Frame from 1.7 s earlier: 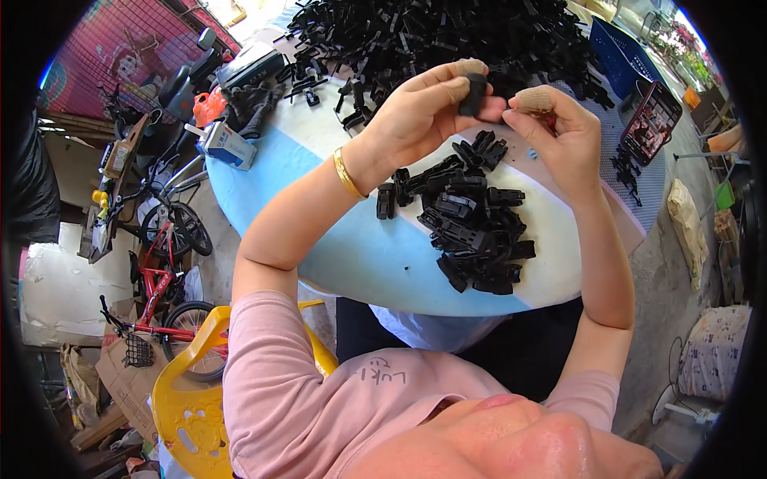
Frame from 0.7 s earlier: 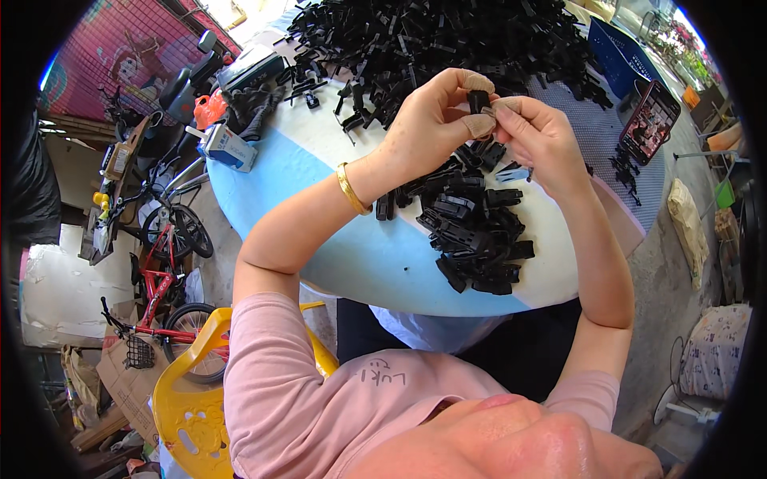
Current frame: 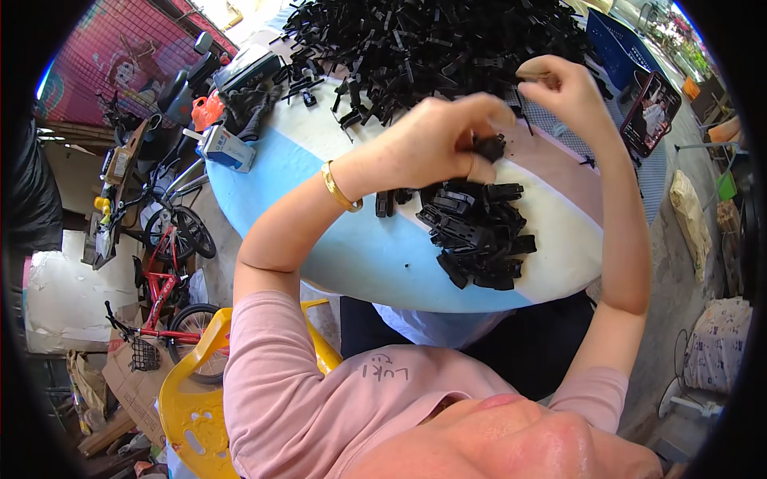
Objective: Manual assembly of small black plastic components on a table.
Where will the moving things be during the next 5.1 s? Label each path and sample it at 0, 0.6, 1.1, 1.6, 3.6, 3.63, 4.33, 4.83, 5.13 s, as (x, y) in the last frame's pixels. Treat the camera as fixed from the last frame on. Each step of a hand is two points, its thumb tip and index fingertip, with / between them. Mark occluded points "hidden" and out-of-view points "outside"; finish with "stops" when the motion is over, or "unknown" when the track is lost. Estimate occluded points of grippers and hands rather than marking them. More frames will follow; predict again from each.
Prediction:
small blue-handled metal trimming tool: (536, 80) (513, 142) (509, 159) (511, 162) (515, 167) (514, 169) (507, 86) (488, 120) (494, 114)
black plastic clip: hidden (472, 87) (463, 93) (469, 99) (470, 109) (470, 110) hidden hidden hidden
black plastic clip: hidden hidden hidden hidden hidden hidden hidden (469, 117) (471, 87)
left hand: (488, 170)/(498, 123) (489, 130)/(471, 67) (485, 115)/(471, 79) (481, 114)/(482, 94) (482, 116)/(480, 99) (482, 116)/(480, 101) (494, 155)/(499, 147) (457, 102)/(479, 95) (469, 103)/(468, 80)
right hand: (525, 84)/(519, 70) (480, 98)/(477, 93) (490, 103)/(477, 99) (487, 108)/(478, 106) (494, 110)/(491, 115) (493, 111)/(490, 116) (502, 93)/(507, 78) (494, 118)/(484, 97) (504, 89)/(502, 79)

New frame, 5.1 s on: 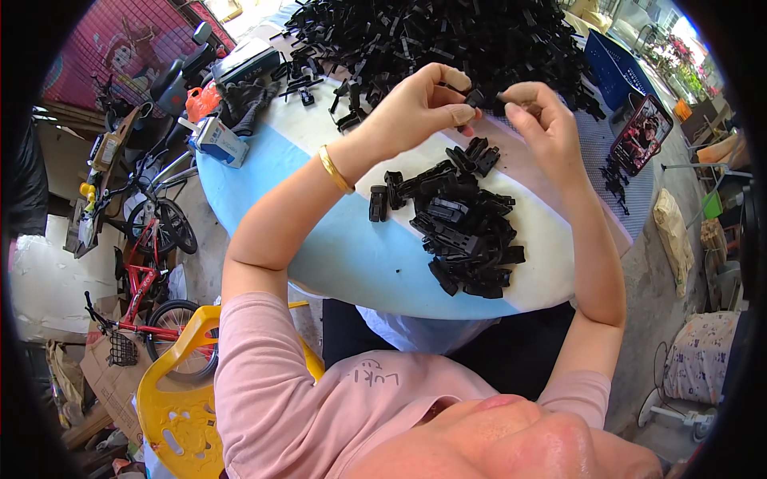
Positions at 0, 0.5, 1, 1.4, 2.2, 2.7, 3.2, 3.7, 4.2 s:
small blue-handled metal trimming tool: (495, 127) (507, 118) (519, 109) (515, 166) (508, 178) (540, 92) (525, 98) (502, 168) (506, 177)
black plastic clip: (475, 99) (474, 103) (463, 80) (485, 114) (474, 108) (482, 150) hidden hidden hidden
black plastic clip: hidden hidden hidden hidden hidden hidden (493, 97) (459, 86) (471, 107)
left hand: (472, 115)/(472, 92) (476, 115)/(476, 92) (459, 75)/(469, 59) (484, 133)/(494, 97) (480, 126)/(481, 100) (489, 169)/(501, 121) (471, 100)/(471, 89) (454, 86)/(472, 59) (480, 131)/(476, 98)
right hand: (507, 104)/(505, 94) (493, 113)/(488, 116) (499, 115)/(502, 104) (490, 129)/(496, 112) (493, 117)/(480, 120) (531, 92)/(527, 85) (522, 104)/(525, 100) (479, 134)/(477, 124) (491, 115)/(478, 111)

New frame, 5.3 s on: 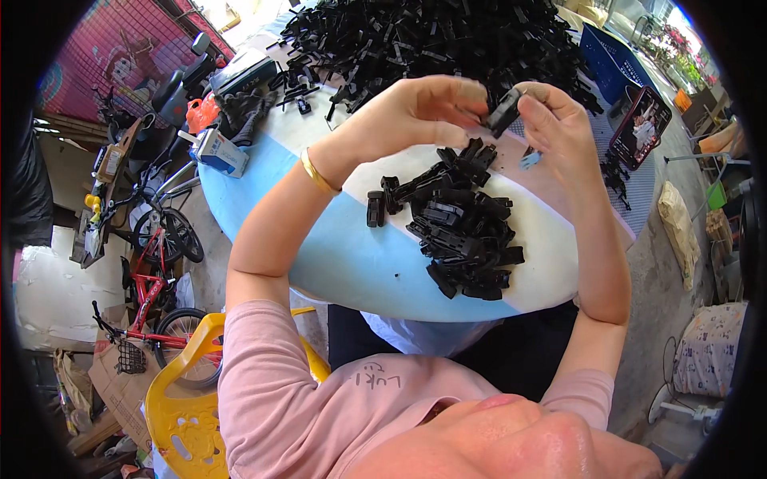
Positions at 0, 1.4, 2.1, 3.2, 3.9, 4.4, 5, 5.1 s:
small blue-handled metal trimming tool: (531, 156) (514, 111) (489, 126) (506, 169) (495, 162) (513, 169) (506, 174) (502, 167)
black plastic clip: (503, 113) (471, 146) hidden hidden hidden hidden hidden hidden
black plastic clip: hidden hidden (458, 92) (472, 109) (477, 124) (483, 140) (467, 115) (468, 116)
left hand: (466, 144)/(483, 96) (476, 158)/(481, 142) (460, 99)/(471, 73) (475, 132)/(481, 101) (479, 144)/(481, 83) (473, 148)/(481, 136) (478, 136)/(473, 109) (480, 134)/(475, 108)
right hand: (519, 99)/(511, 91) (511, 113)/(512, 105) (474, 134)/(472, 125) (489, 122)/(478, 123) (477, 133)/(480, 108) (493, 137)/(480, 120) (489, 122)/(486, 126) (489, 122)/(486, 127)

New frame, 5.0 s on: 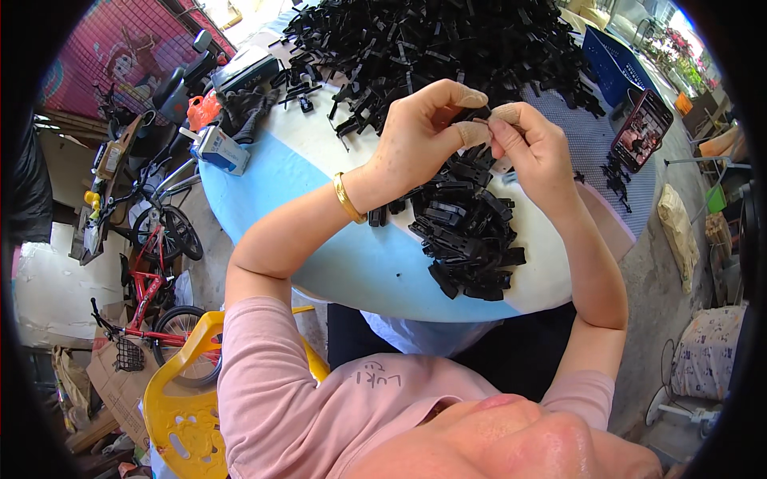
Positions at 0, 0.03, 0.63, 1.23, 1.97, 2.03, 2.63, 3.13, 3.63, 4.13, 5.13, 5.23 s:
small blue-handled metal trimming tool: (509, 175) (505, 168) (515, 109) (491, 126) (504, 172) (502, 175) (503, 166) (511, 169) (509, 180) (526, 161) (483, 133) (480, 145)
black plastic clip: (471, 115) (471, 116) (482, 178) hidden hidden hidden hidden hidden hidden hidden hidden hidden
black plastic clip: hidden hidden (496, 111) (468, 98) (469, 104) (467, 106) (476, 126) (489, 137) (471, 113) (468, 117) hidden hidden
left hand: (482, 136)/(476, 109) (483, 134)/(478, 108) (491, 200)/(493, 177) (466, 111)/(475, 74) (476, 126)/(473, 97) (473, 126)/(472, 98) (482, 141)/(487, 82) (479, 144)/(484, 133) (482, 132)/(474, 111) (478, 132)/(477, 111) (446, 94)/(476, 111) (447, 118)/(481, 122)
right hand: (493, 122)/(490, 126) (493, 122)/(490, 127) (519, 117)/(515, 106) (477, 135)/(474, 122) (487, 116)/(475, 116) (486, 118)/(476, 118) (479, 130)/(481, 111) (494, 138)/(490, 114) (493, 120)/(486, 123) (504, 107)/(500, 110) (496, 134)/(481, 108) (494, 139)/(477, 115)

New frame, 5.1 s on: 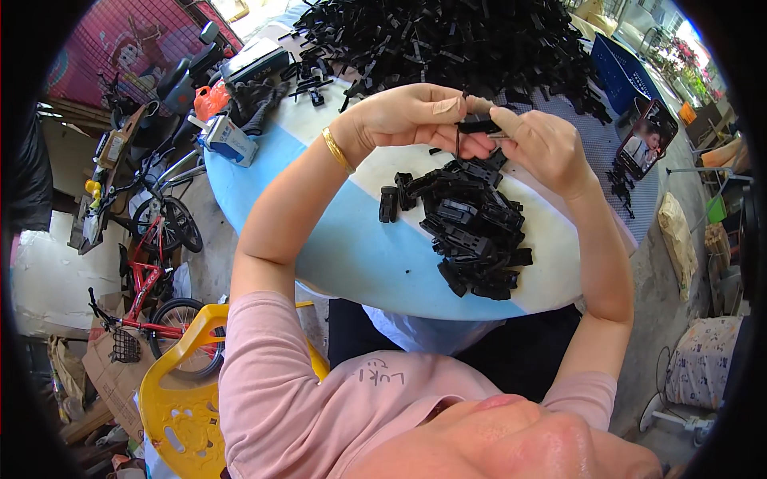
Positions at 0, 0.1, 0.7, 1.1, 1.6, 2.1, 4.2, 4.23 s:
small blue-handled metal trimming tool: (497, 135) (494, 146) (515, 179) (516, 184) (523, 172) (519, 176) (532, 124) (531, 119)
black plastic clip: (478, 126) (474, 134) (481, 105) (480, 113) (496, 120) (496, 143) hidden hidden
left hand: (464, 95)/(491, 113) (465, 118)/(495, 124) (496, 134)/(494, 100) (493, 133)/(489, 105) (495, 141)/(506, 77) (491, 150)/(487, 138) (476, 113)/(489, 97) (478, 112)/(488, 95)
right hand: (508, 137)/(497, 110) (507, 142)/(493, 117) (502, 121)/(488, 119) (501, 124)/(487, 121) (509, 119)/(511, 99) (504, 142)/(493, 122) (509, 123)/(518, 113) (511, 119)/(521, 109)

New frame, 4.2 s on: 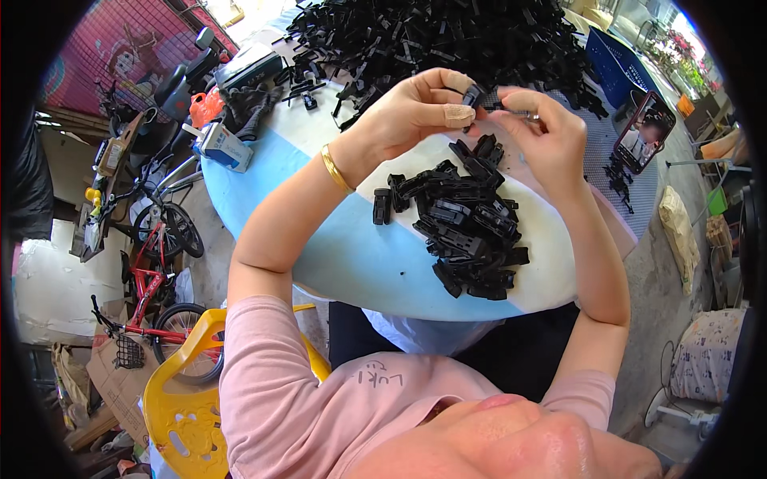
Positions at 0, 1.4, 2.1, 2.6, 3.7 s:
small blue-handled metal trimming tool: (521, 115) (521, 108) (518, 174) (511, 181) (532, 163)
black plastic clip: (471, 97) (460, 82) (471, 110) (466, 113) (476, 124)
left hand: (467, 110)/(477, 92) (452, 71)/(467, 58) (482, 135)/(485, 94) (483, 137)/(477, 106) (484, 152)/(487, 96)
right hand: (501, 116)/(511, 105) (500, 116)/(500, 98) (501, 119)/(490, 114) (487, 126)/(476, 124) (517, 99)/(504, 102)

